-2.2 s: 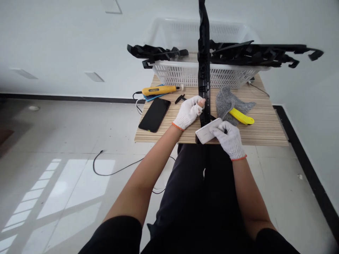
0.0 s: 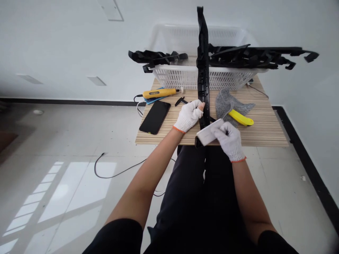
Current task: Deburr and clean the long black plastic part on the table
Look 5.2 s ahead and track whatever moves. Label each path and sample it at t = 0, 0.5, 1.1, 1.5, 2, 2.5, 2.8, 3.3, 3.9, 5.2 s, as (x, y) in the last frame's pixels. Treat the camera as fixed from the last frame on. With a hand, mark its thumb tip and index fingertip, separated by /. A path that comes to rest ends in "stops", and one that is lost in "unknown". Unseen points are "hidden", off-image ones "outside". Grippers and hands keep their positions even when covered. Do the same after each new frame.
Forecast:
long black plastic part: (203, 79) (208, 80) (200, 77) (200, 77) (200, 80) (198, 76) (198, 75) stops
white and grey sanding block: (210, 132) (207, 136) (204, 140) (210, 133) (209, 133) (209, 135) (202, 140) (213, 133) (225, 124) (208, 137)
right hand: (210, 132)/(222, 138) (209, 135)/(220, 139) (209, 129)/(220, 139) (215, 125)/(226, 137) (212, 128)/(222, 135) (209, 143)/(212, 124) (211, 135)/(208, 133) (221, 133)/(219, 132) (231, 133)/(233, 122) (216, 128)/(216, 120)

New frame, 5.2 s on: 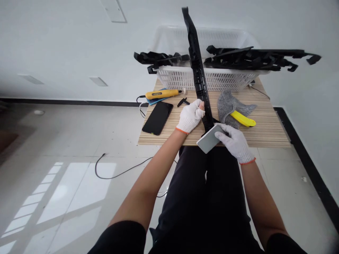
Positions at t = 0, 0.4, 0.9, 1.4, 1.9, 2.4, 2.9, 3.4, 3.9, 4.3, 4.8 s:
long black plastic part: (199, 76) (199, 76) (199, 76) (199, 76) (199, 76) (200, 75) (201, 75) (200, 77) (204, 80) (203, 84) (203, 77)
white and grey sanding block: (210, 138) (215, 132) (221, 134) (219, 133) (218, 134) (209, 133) (214, 140) (214, 139) (219, 123) (212, 99) (223, 105)
right hand: (219, 129)/(218, 122) (219, 129)/(219, 121) (221, 132)/(221, 123) (220, 131)/(219, 121) (221, 127)/(217, 121) (220, 126)/(219, 116) (219, 131)/(213, 122) (210, 154)/(213, 123) (221, 117)/(221, 115) (211, 91)/(218, 75) (221, 104)/(228, 94)

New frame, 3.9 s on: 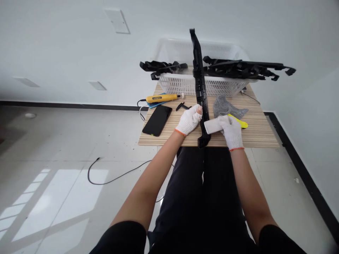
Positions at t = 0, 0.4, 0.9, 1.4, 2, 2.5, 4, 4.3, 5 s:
white and grey sanding block: (215, 125) (208, 103) (218, 109) (212, 114) (217, 109) hidden (210, 110) (208, 112) (218, 109)
right hand: (216, 120)/(216, 118) (207, 96)/(213, 83) (216, 108)/(222, 99) (214, 110)/(217, 102) (215, 110)/(217, 101) unknown

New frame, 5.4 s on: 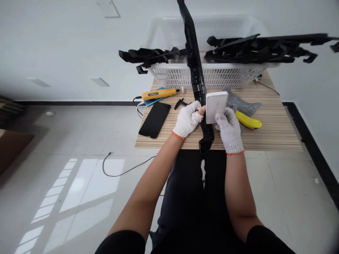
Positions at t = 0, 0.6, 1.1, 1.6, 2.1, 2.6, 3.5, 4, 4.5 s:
long black plastic part: (198, 77) (198, 77) (198, 77) (197, 77) (197, 78) (197, 79) (197, 109) (197, 105) (199, 108)
white and grey sanding block: (216, 107) (217, 125) (210, 109) (217, 109) (224, 108) (219, 113) (221, 127) (220, 128) (215, 118)
left hand: (206, 106)/(198, 116) (206, 104)/(198, 116) (205, 104)/(197, 115) (205, 104)/(196, 115) (205, 104)/(196, 115) (205, 104)/(197, 115) (199, 131)/(197, 138) (199, 128)/(197, 136) (201, 130)/(195, 140)
right hand: (218, 112)/(220, 114) (217, 117)/(217, 109) (214, 103)/(215, 92) (215, 107)/(216, 97) (218, 107)/(220, 99) (216, 110)/(219, 104) (214, 130)/(215, 123) (214, 131)/(213, 124) unknown

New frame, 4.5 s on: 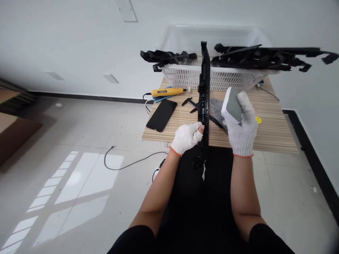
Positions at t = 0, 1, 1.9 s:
long black plastic part: (204, 106) (202, 115) (202, 107)
white and grey sanding block: (218, 116) (210, 98) (219, 103)
left hand: (204, 126)/(197, 136) (202, 122)/(200, 119) (202, 122)/(194, 127)

